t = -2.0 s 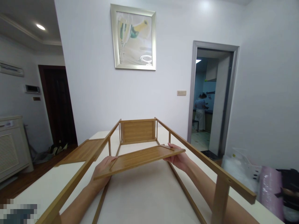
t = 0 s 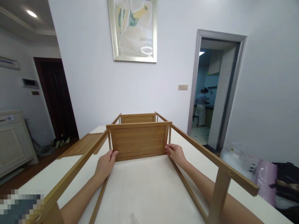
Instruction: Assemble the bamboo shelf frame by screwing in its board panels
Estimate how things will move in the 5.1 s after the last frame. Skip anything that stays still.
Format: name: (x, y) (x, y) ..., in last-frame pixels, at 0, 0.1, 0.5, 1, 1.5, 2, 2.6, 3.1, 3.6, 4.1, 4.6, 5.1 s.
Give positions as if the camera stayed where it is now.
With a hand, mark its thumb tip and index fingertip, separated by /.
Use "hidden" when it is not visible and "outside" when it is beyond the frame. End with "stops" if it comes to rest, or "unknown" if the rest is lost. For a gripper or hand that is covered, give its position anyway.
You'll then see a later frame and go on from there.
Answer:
bamboo shelf frame: (138, 120) (138, 120) (138, 120) (138, 120) (138, 120) (138, 120) (138, 120) (142, 122) (141, 120) (136, 120) (139, 120) (148, 119)
left hand: (116, 151)/(114, 158) (117, 151)/(115, 158) (117, 151)/(117, 157) (118, 152)/(116, 159) (119, 153)/(114, 162) (119, 154)/(116, 161) (118, 153)/(110, 152) (119, 154)/(115, 154) (119, 155)/(118, 153) (121, 155)/(119, 153) (121, 158)/(119, 156) (123, 158)/(119, 159)
right hand: (165, 146)/(166, 150) (165, 147)/(166, 151) (166, 148)/(167, 154) (166, 148)/(167, 153) (167, 149)/(169, 155) (167, 146)/(170, 145) (163, 151)/(167, 148) (163, 152)/(165, 147) (163, 152)/(166, 149) (166, 150)/(168, 147) (166, 152)/(168, 150) (167, 153)/(169, 151)

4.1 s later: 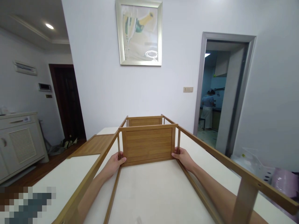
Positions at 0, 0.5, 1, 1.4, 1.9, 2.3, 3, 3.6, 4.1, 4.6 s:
left hand: (127, 157)/(125, 155) (127, 160)/(125, 157) (129, 160)/(125, 161) (129, 159)/(126, 159) (128, 158)/(126, 158) (128, 157)/(127, 157) (128, 157)/(125, 158) stops

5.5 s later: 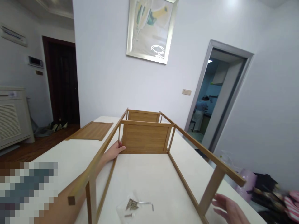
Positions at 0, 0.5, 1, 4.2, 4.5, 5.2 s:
bamboo board panel: (145, 138) (146, 138) (145, 135) (158, 147) stops
bamboo shelf frame: (144, 118) (144, 117) (141, 116) (146, 141) stops
left hand: (126, 146)/(121, 146) (127, 145)/(122, 146) (129, 145)/(124, 144) (148, 170)/(149, 169) stops

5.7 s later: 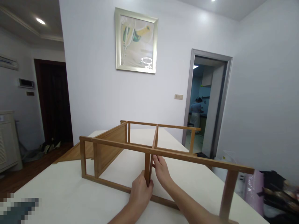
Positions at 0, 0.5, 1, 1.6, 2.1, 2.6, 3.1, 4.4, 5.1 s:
bamboo board panel: (154, 147) (153, 143) (151, 145) (153, 144) (155, 143) (153, 151) (152, 152) (154, 154) (157, 151)
left hand: (148, 179)/(150, 174) (154, 173)/(156, 174) (150, 177)/(152, 171) (151, 178)/(154, 173) (159, 179)/(158, 175) (142, 193)/(140, 189) (44, 214)/outside unknown
right hand: (154, 153)/(151, 151) (150, 165)/(151, 153) (159, 154)/(155, 148) (153, 132)/(145, 136) (155, 133)/(149, 138) (154, 133)/(149, 138) (156, 133)/(152, 141) (157, 133)/(153, 140) (158, 134)/(156, 143)

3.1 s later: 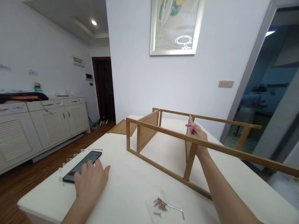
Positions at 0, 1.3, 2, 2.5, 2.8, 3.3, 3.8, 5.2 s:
bamboo board panel: (189, 143) (192, 146) (194, 143) (195, 142) (193, 141) (194, 141) (195, 145) (197, 144)
bamboo shelf frame: (180, 138) (180, 138) (184, 139) stops
right hand: (196, 124)/(190, 131) (198, 124)/(190, 131) (199, 125)/(194, 135) (204, 127)/(196, 136) (201, 127)/(193, 134) (201, 127)/(195, 136) (203, 127)/(195, 136) (201, 127)/(193, 133)

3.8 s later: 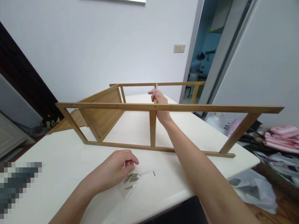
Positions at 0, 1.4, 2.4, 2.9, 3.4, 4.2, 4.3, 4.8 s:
bamboo board panel: (155, 110) (157, 108) (160, 113) (160, 112) stops
left hand: (132, 165)/(137, 168) (148, 104)/(154, 104) (154, 109)/(158, 112) (151, 107)/(155, 109) (151, 108)/(157, 109) (153, 108)/(156, 109) stops
right hand: (159, 87)/(154, 101) (158, 89)/(152, 98) (163, 88)/(157, 99) (160, 93)/(150, 98) (160, 94)/(150, 97) (161, 94)/(151, 96) stops

